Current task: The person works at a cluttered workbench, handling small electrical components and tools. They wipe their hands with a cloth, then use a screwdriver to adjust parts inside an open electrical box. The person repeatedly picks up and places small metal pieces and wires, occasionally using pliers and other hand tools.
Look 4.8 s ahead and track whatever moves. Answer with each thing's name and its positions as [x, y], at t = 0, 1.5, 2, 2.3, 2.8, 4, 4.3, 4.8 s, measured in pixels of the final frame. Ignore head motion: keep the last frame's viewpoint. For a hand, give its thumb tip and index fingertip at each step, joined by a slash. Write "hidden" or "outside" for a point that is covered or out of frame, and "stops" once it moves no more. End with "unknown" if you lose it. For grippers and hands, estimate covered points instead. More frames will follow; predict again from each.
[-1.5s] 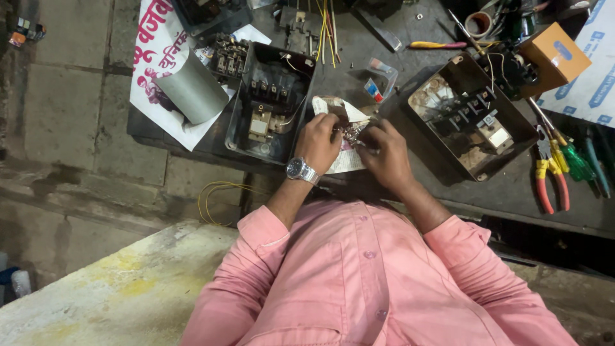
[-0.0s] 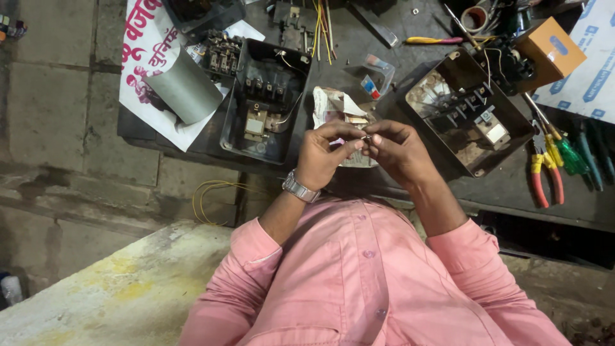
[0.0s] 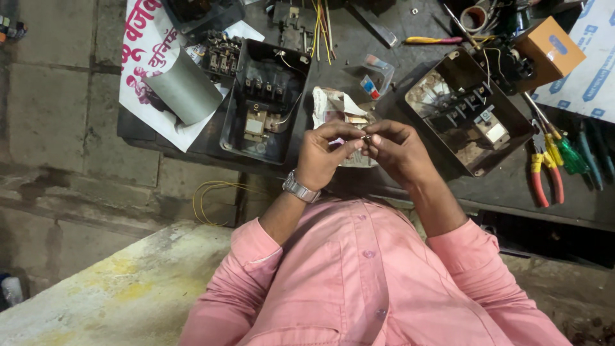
open rusty metal starter box: [469, 111] [469, 111] [469, 111] [469, 111] [469, 111] [450, 123] [442, 138] [456, 146]
small metal terminal screw: [366, 138] [367, 147] [370, 148] [370, 149] [381, 169] [494, 119] [483, 119] [461, 129]
left hand: [359, 143]/[361, 135] [363, 153]/[365, 146] [365, 153]/[367, 147] [366, 153]/[364, 142] [374, 170]/[380, 136] [411, 106]/[412, 82] [392, 125]/[393, 119] [394, 147]/[391, 142]
right hand: [377, 139]/[372, 132] [369, 148]/[366, 144] [374, 151]/[371, 146] [373, 156]/[372, 142] [387, 183]/[385, 168] [486, 131]/[497, 122] [480, 129]/[488, 122] [461, 137]/[467, 131]

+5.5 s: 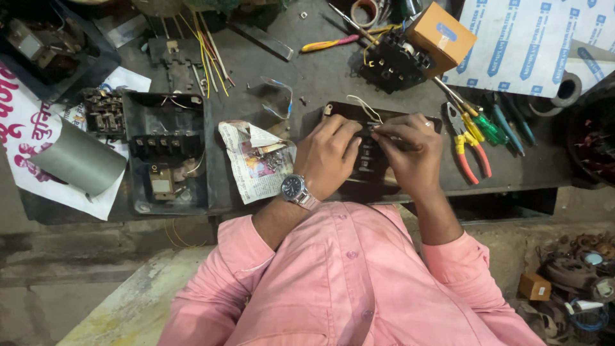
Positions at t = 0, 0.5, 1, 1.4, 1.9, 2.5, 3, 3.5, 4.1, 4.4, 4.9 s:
left hand: [358, 139]/[359, 127] [368, 135]/[371, 121] [354, 130]/[356, 122] [276, 142]/[274, 134] [268, 164]/[265, 154] [248, 155]/[247, 142] [261, 157]/[253, 146] [257, 151]/[252, 144] [277, 165]/[274, 161] [279, 163]/[276, 157] [274, 157]/[272, 154]
right hand: [375, 136]/[379, 128] [378, 137]/[380, 128] [373, 134]/[384, 131] [374, 125]/[389, 128] [376, 120]/[393, 123] [381, 117]/[395, 122] [384, 118]/[393, 116] [386, 120]/[395, 116] [384, 113]/[400, 116] [382, 111]/[397, 115] [380, 118]/[392, 115]

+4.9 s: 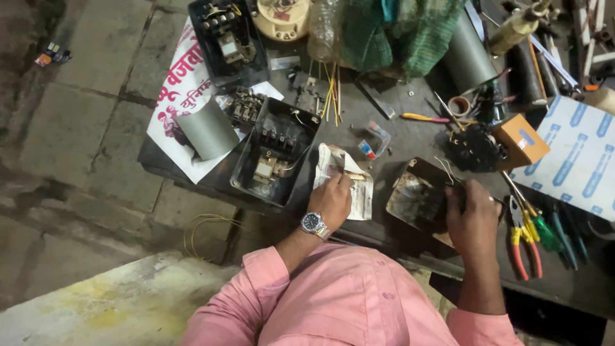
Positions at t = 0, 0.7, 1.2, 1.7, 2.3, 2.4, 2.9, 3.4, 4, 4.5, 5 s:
small screw with metal clamp washer: hidden hidden [361, 185] [369, 180] [376, 189] [374, 185] [375, 187] [376, 194] [380, 201] [384, 207] [384, 216]
left hand: [348, 189]/[347, 186] [356, 193]/[352, 189] [356, 186]/[359, 185] [366, 181]/[372, 173] [366, 184]/[366, 179] [368, 186]/[368, 181] [369, 191]/[372, 181] [370, 196]/[375, 190] [373, 202]/[380, 196] [376, 209]/[382, 204] [376, 217]/[383, 217]
right hand: [448, 189]/[458, 190] [451, 189]/[459, 190] [455, 184]/[468, 190] [371, 192]/[379, 183] [386, 195]/[388, 189] [388, 195]/[390, 188] [379, 194]/[382, 185] [381, 200]/[382, 198] [383, 203]/[384, 202] [386, 213]/[388, 208] [385, 222]/[390, 217]

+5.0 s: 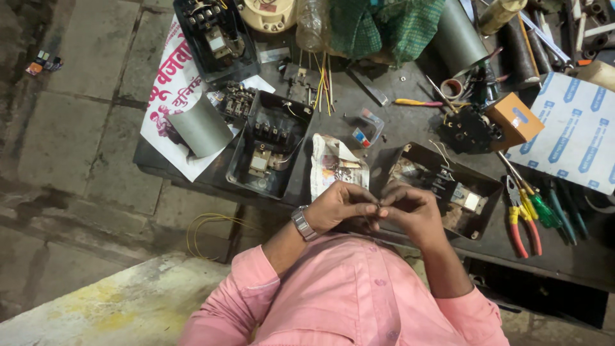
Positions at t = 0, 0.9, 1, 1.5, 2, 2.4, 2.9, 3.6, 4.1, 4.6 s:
small screw with metal clamp washer: [379, 206] [384, 196] [382, 198] [378, 195] [374, 202] [378, 205] [393, 205] [451, 177] [446, 174] [445, 173]
left hand: [370, 207]/[378, 207] [371, 201]/[377, 196] [371, 201]/[377, 196] [368, 193]/[372, 189] [369, 198]/[373, 196] [371, 202]/[375, 200] [375, 213]/[379, 209] [420, 188]/[423, 181] stops
right hand: [380, 212]/[384, 207] [382, 206]/[386, 205] [381, 205]/[386, 202] [384, 199]/[383, 192] [379, 209]/[379, 203] [381, 212]/[383, 205] [386, 223]/[388, 208] [440, 201]/[441, 188] [436, 195]/[432, 184] [436, 192]/[430, 180]

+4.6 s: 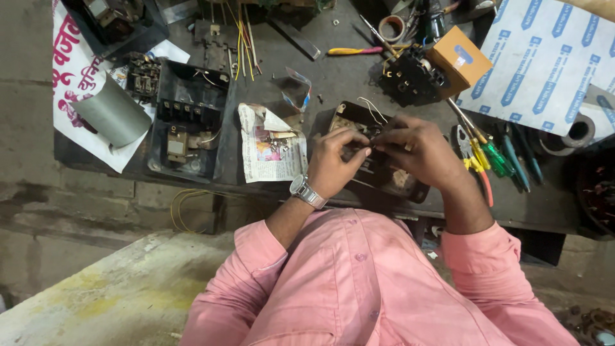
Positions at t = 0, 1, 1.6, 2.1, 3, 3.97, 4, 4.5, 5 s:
open rusty metal starter box: [378, 151] [383, 157] stops
left hand: [367, 150]/[365, 141] [372, 147]/[371, 140] [374, 155]/[380, 146] [373, 155]/[379, 143] [287, 162]/[288, 156] [298, 156]/[299, 154] stops
right hand: [384, 153]/[376, 141] [380, 149]/[386, 142] [386, 149]/[395, 147] [391, 149]/[400, 146] [409, 143]/[418, 143] [395, 137]/[405, 138] [394, 137]/[405, 138] [391, 138]/[402, 136] [392, 139]/[401, 133]

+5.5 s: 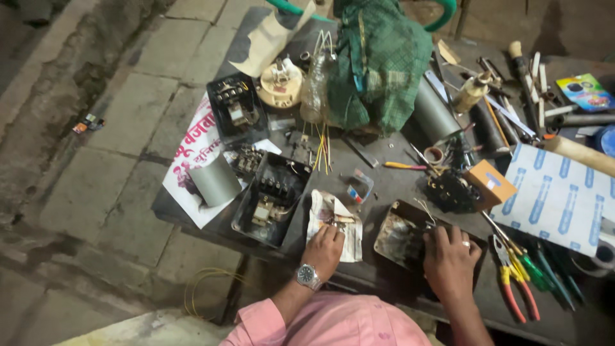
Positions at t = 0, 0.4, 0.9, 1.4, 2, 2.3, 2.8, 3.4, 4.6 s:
small metal screw: hidden hidden hidden hidden hidden [344, 233] [373, 246] [374, 238] [386, 261]
left hand: [337, 242]/[339, 241] [335, 237]/[337, 233] [336, 234]/[337, 231] [338, 234]/[339, 232] [337, 237]/[340, 232] [345, 239]/[345, 233] [369, 246]/[371, 242] [370, 240]/[372, 237] [380, 261]/[384, 258]
right hand: [427, 237]/[434, 234] [427, 239]/[434, 234] [423, 233]/[430, 231] [423, 236]/[431, 232] [421, 237]/[430, 236] [422, 238]/[430, 235] [371, 260]/[376, 249] [375, 249]/[380, 241] [390, 268]/[394, 263]

